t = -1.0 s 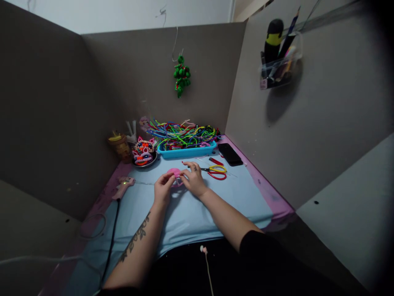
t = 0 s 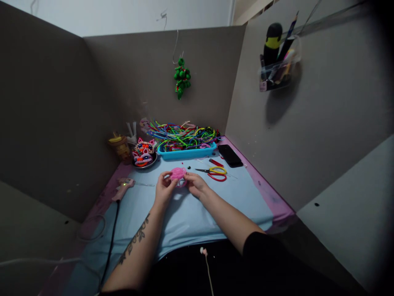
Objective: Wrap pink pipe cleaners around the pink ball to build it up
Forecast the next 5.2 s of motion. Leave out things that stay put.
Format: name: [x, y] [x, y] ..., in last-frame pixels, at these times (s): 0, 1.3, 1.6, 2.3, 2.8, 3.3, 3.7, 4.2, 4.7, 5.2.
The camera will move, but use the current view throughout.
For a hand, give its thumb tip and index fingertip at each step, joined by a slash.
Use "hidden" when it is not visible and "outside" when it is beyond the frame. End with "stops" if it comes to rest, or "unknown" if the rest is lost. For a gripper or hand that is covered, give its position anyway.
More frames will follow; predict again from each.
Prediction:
left hand: [178, 179]/[172, 173] [174, 178]/[165, 170] [174, 179]/[168, 172] [176, 177]/[173, 174] [173, 177]/[171, 174] stops
right hand: [182, 176]/[181, 175] [183, 176]/[184, 177] [186, 171]/[187, 174] [183, 173]/[183, 178] [188, 174]/[184, 175] [181, 177]/[180, 177] [177, 181]/[178, 180] [179, 178]/[178, 177] [176, 182]/[173, 183] [180, 177]/[178, 176]

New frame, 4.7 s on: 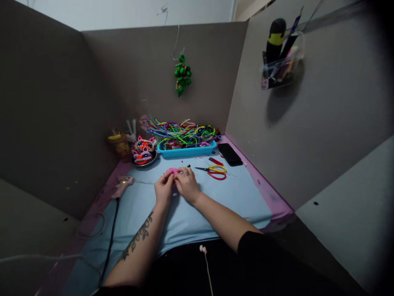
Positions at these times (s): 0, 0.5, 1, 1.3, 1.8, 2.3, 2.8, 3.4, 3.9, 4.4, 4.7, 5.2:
left hand: [174, 175]/[172, 172] [171, 175]/[169, 171] [174, 176]/[171, 172] [175, 175]/[171, 172] [174, 176]/[172, 172] [172, 174]/[169, 171] [170, 174]/[169, 170] [177, 175]/[170, 166] [175, 175]/[165, 168] [175, 175]/[167, 169] [169, 173]/[168, 170] [171, 175]/[171, 170]
right hand: [175, 180]/[172, 181] [179, 175]/[177, 174] [180, 175]/[177, 176] [179, 175]/[177, 176] [176, 175]/[177, 179] [174, 184]/[171, 184] [187, 168]/[189, 164] [181, 170]/[180, 174] [179, 172]/[179, 176] [181, 170]/[180, 174] [179, 173]/[181, 177] [178, 175]/[180, 179]

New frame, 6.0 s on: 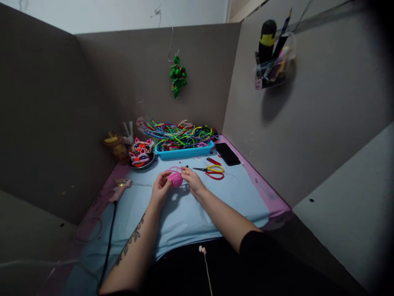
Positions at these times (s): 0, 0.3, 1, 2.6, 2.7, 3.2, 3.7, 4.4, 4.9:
right hand: [180, 174]/[181, 178] [179, 174]/[180, 177] [179, 177]/[181, 178] [178, 177]/[177, 173] [179, 175]/[179, 172] [182, 171]/[184, 170] [176, 180]/[176, 178] [183, 174]/[180, 175] [178, 181]/[175, 181]

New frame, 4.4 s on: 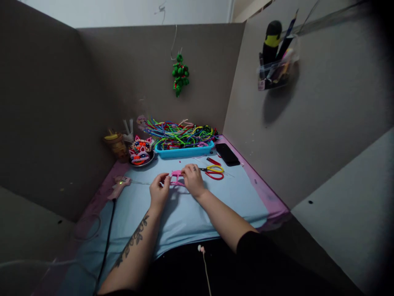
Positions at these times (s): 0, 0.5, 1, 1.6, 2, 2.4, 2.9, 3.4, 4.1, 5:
right hand: [183, 173]/[180, 174] [178, 180]/[175, 180] [177, 178]/[179, 166] [178, 179]/[178, 168] [180, 175]/[182, 167] [178, 179]/[178, 170] [178, 179]/[178, 172] [177, 180]/[176, 181] [179, 174]/[180, 177] [178, 176]/[178, 178]

